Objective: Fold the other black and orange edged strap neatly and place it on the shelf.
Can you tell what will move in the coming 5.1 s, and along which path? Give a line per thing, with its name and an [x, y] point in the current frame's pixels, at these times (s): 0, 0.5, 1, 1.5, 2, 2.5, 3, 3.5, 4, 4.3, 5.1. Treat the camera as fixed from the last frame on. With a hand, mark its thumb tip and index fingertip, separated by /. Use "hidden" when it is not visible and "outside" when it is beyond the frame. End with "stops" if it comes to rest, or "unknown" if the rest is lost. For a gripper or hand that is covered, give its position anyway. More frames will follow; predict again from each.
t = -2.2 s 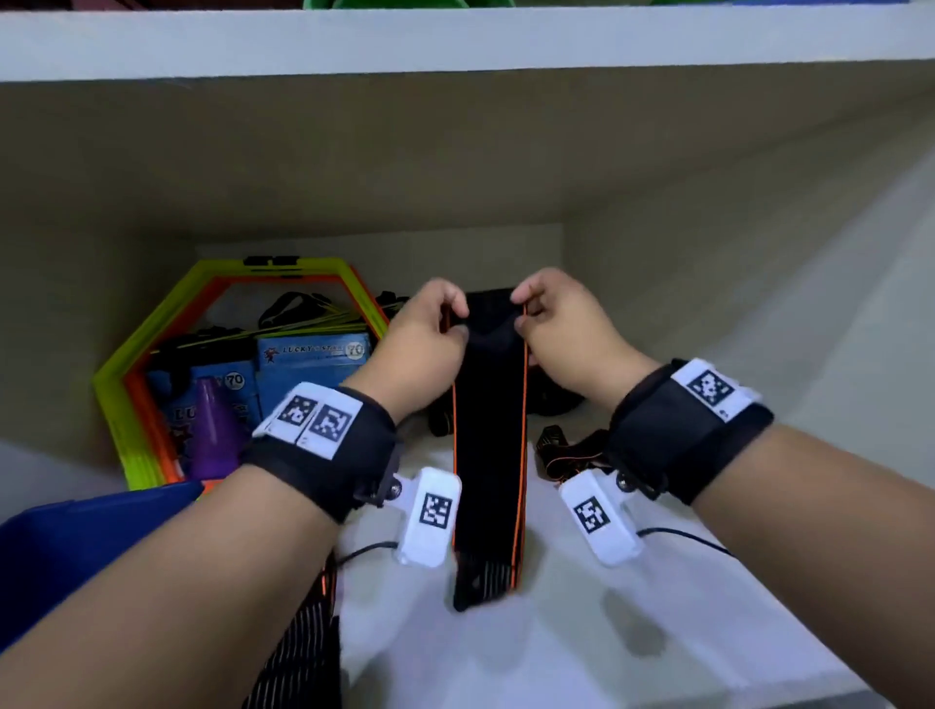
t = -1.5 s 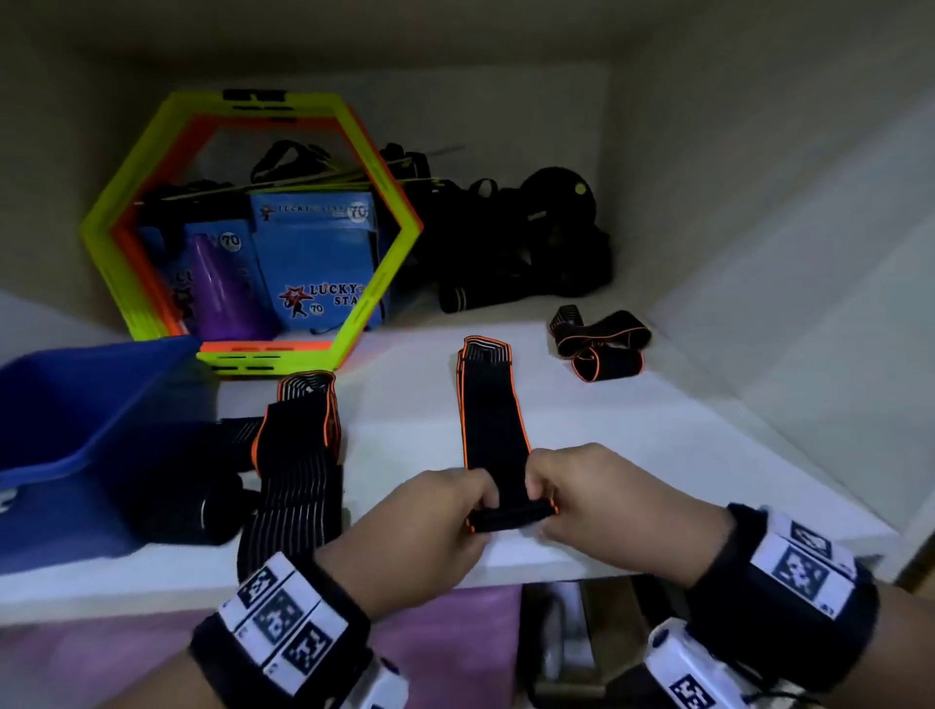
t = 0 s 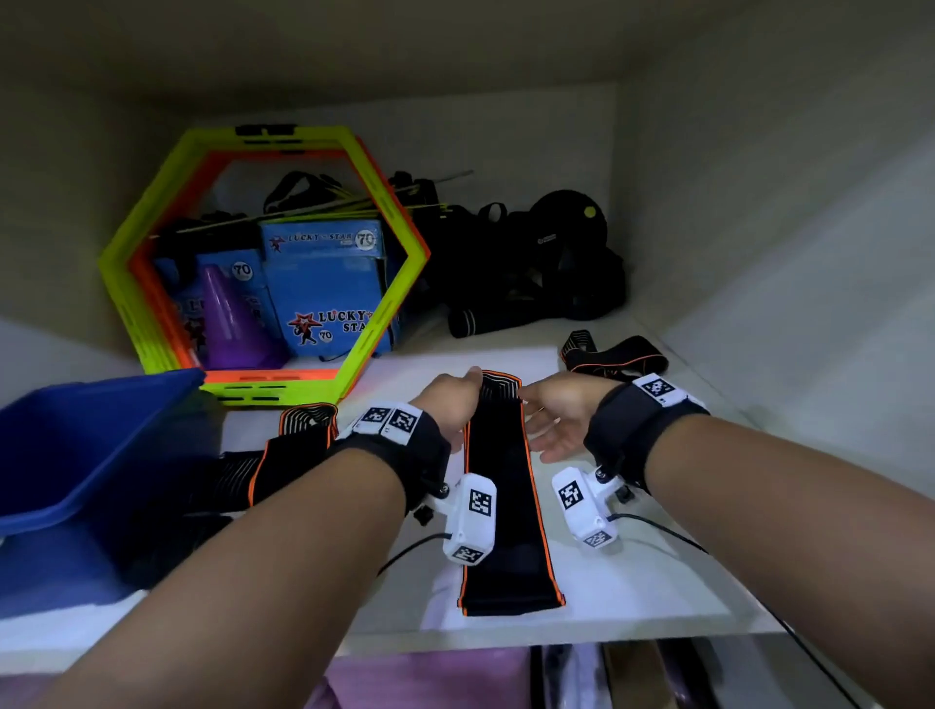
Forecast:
black strap with orange edges: [505, 490] [502, 496] [502, 490] [495, 501] [506, 506] [519, 505] [524, 506] [520, 502] [503, 504] stops
left hand: [475, 370]/[476, 396] [469, 374]/[472, 403] [448, 459]/[485, 465] [489, 639]/[484, 598] [476, 551]/[428, 603] [479, 565]/[473, 578] [479, 577]/[469, 612] [511, 604]/[495, 566] [497, 610]/[489, 575] [475, 560]/[455, 601] [489, 543]/[487, 524]
right hand: [515, 395]/[520, 424] [514, 395]/[505, 414] [568, 480]/[554, 470] [541, 627]/[549, 593] [530, 554]/[579, 615] [531, 565]/[547, 555] [531, 567]/[534, 561] [537, 567]/[546, 556] [551, 606]/[529, 571] [549, 563]/[585, 592] [553, 552]/[541, 526]

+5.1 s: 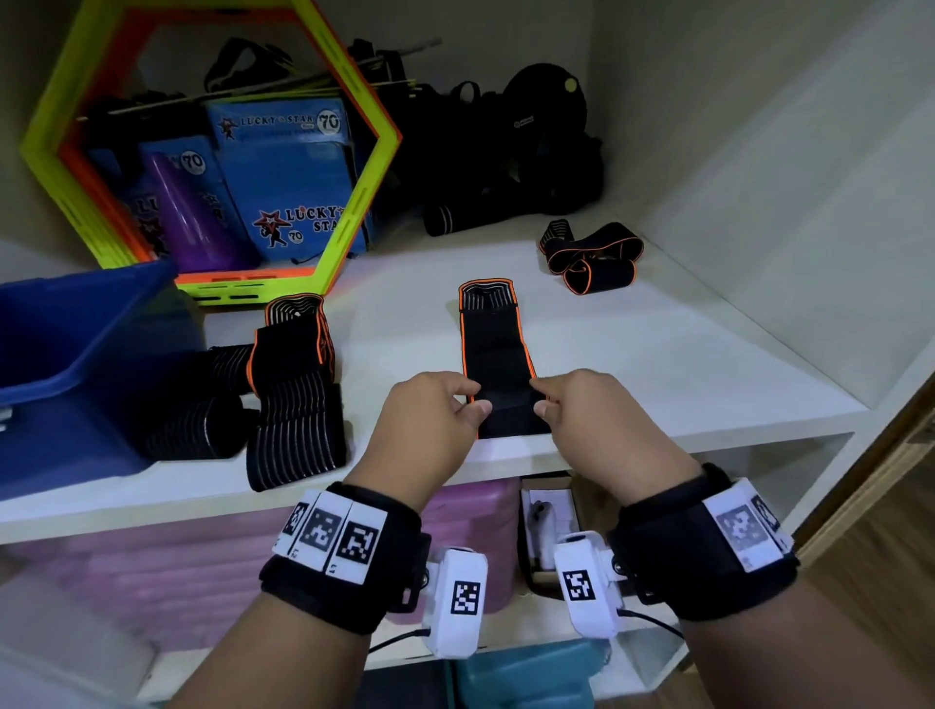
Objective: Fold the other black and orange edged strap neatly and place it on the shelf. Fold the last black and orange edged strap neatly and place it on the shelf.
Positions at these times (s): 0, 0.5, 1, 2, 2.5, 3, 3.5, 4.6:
black strap with orange edges: [497, 361] [501, 356] [499, 376] [504, 361] [503, 386] [488, 388] [418, 391] [451, 365]
left hand: [485, 397]/[481, 384] [488, 421]/[483, 388] [489, 391]/[458, 433] [472, 403]/[468, 368] [470, 377]/[463, 384] [455, 384]/[453, 375] [410, 414]/[407, 403] [520, 236]/[499, 248]
right hand: [542, 402]/[530, 384] [536, 418]/[531, 404] [540, 388]/[588, 418] [542, 407]/[533, 375] [545, 384]/[555, 365] [525, 390]/[531, 399] [451, 400]/[462, 408] [637, 260]/[654, 261]

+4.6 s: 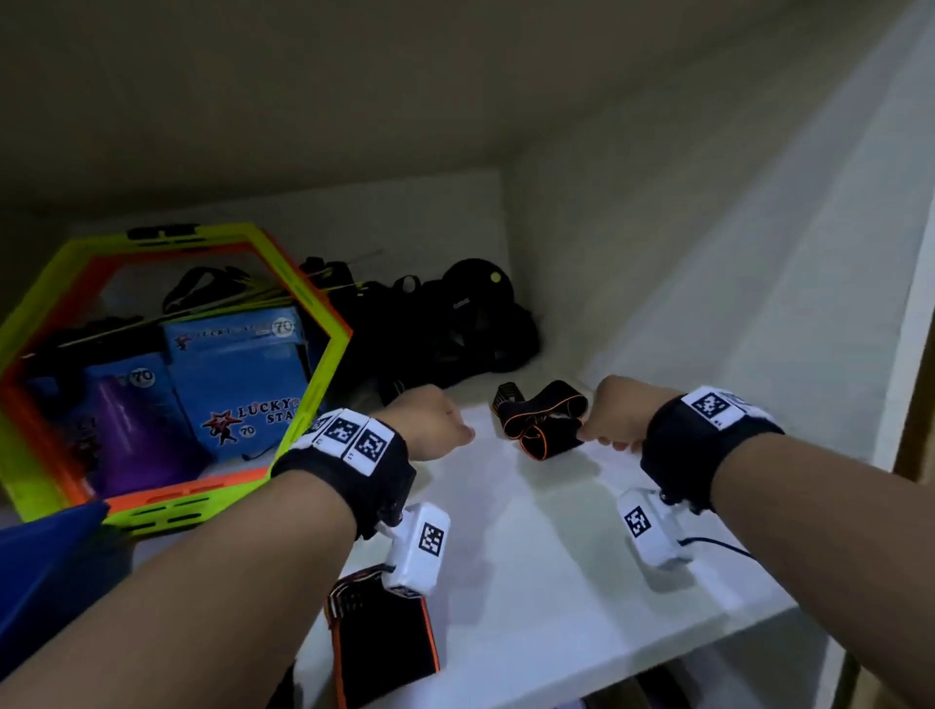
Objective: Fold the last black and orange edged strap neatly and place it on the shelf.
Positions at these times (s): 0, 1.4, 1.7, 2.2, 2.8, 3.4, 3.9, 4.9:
black strap with orange edges: [542, 418] [537, 466] [530, 483] [531, 472] [542, 492] [554, 432] [546, 417] [550, 438]
left hand: [472, 427]/[454, 439] [477, 500]/[463, 485] [487, 470]/[485, 458] [471, 447]/[487, 441] [507, 527]/[498, 510] [474, 372]/[447, 395] [489, 308]/[494, 328] [465, 321]/[486, 320]
right hand: [584, 435]/[599, 434] [572, 487]/[593, 470] [608, 499]/[595, 469] [591, 495]/[593, 483] [569, 454]/[531, 444] [529, 409]/[560, 406] [552, 332]/[542, 324] [531, 339]/[544, 334]

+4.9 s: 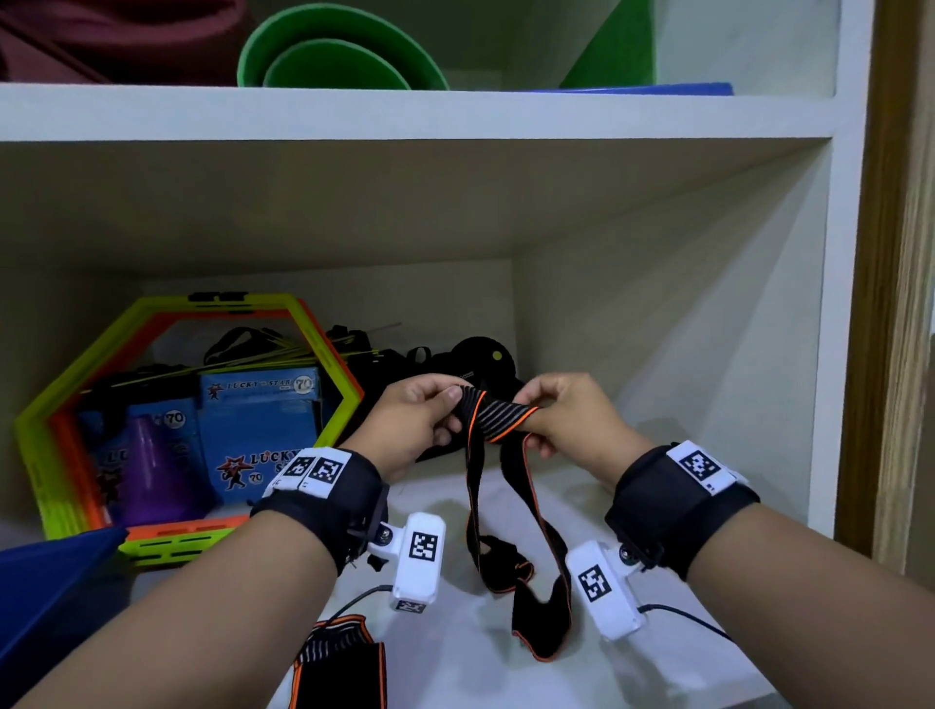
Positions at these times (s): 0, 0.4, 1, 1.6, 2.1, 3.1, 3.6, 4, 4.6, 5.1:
black strap with orange edges: [519, 504] [525, 493] [517, 509] [508, 520] [523, 528] [495, 576] [506, 620] [506, 602] [488, 627] [498, 626]
left hand: [454, 395]/[472, 395] [456, 377]/[474, 374] [492, 407]/[490, 376] [463, 358]/[464, 372] [506, 426]/[502, 396] [451, 501]/[438, 453] [461, 521]/[461, 513] [526, 601]/[515, 631] [513, 706]/[510, 680] [513, 684]/outside
right hand: [507, 415]/[517, 411] [507, 404]/[511, 408] [500, 396]/[517, 402] [495, 395]/[506, 384] [523, 381]/[509, 363] [544, 663]/[524, 604] [544, 643]/[554, 643] [572, 633]/[559, 638] outside/[551, 674] outside

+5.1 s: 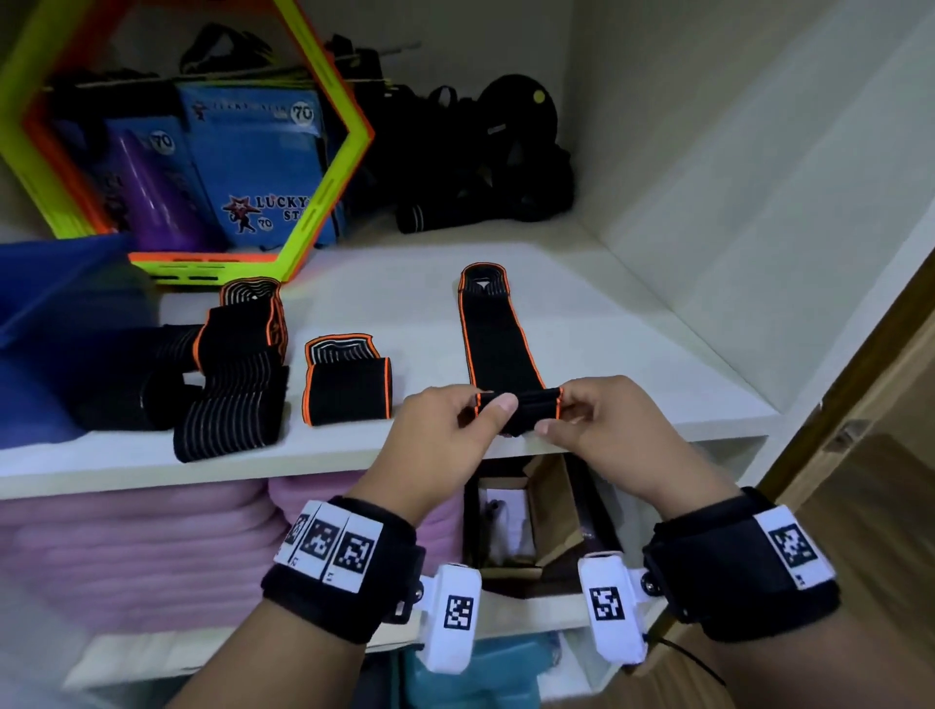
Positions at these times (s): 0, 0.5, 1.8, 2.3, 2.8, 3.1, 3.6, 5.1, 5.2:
black strap with orange edges: [500, 351] [512, 348] [524, 353] [524, 354] [522, 350] [518, 352] [522, 359] stops
left hand: [507, 393]/[505, 419] [507, 393]/[496, 397] [506, 390]/[485, 382] [511, 389]/[481, 365] [520, 432]/[510, 377] [496, 405]/[491, 377] [495, 394]/[488, 380] [490, 409]/[504, 364] [489, 392]/[494, 362]
right hand: [540, 425]/[543, 427] [534, 396]/[564, 422] [552, 395]/[592, 422] [548, 397]/[572, 392] [538, 422]/[544, 392] [558, 403]/[550, 381] [555, 385]/[569, 383] [554, 399]/[556, 391] [556, 384]/[576, 399]

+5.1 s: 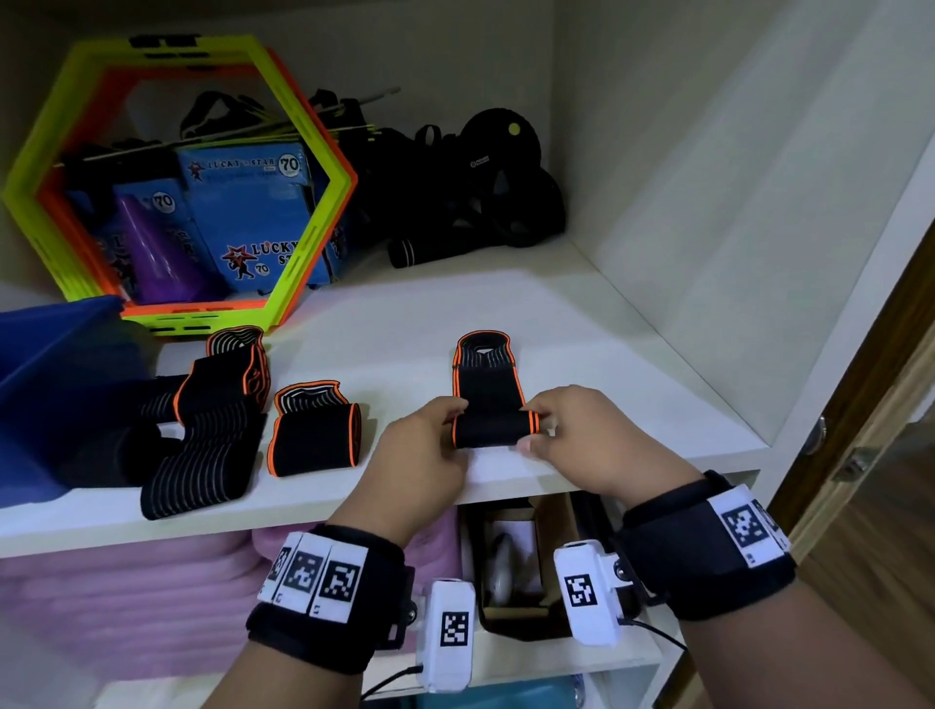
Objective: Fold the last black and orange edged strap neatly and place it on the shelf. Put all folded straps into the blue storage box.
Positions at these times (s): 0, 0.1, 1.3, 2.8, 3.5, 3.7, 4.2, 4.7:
black strap with orange edges: [491, 393] [492, 393] [492, 401] [464, 395] [327, 360] [314, 360] [283, 350] hidden
black strap with white stripes: [202, 468] [202, 468] [202, 468] hidden [218, 462] [207, 469] [228, 455] [240, 452]
left hand: [455, 453]/[471, 405] [455, 435]/[461, 403] [457, 413]/[455, 393] [365, 394]/[363, 389] [198, 507]/[210, 451] [189, 496]/[190, 453] [194, 444]/[168, 428] [196, 459]/[190, 450]
right hand: [521, 440]/[525, 431] [523, 424]/[545, 438] [550, 418]/[519, 409] [486, 390]/[469, 373] [345, 372]/[328, 360] [321, 346]/[311, 340] [215, 425]/[216, 418] [220, 444]/[235, 424]

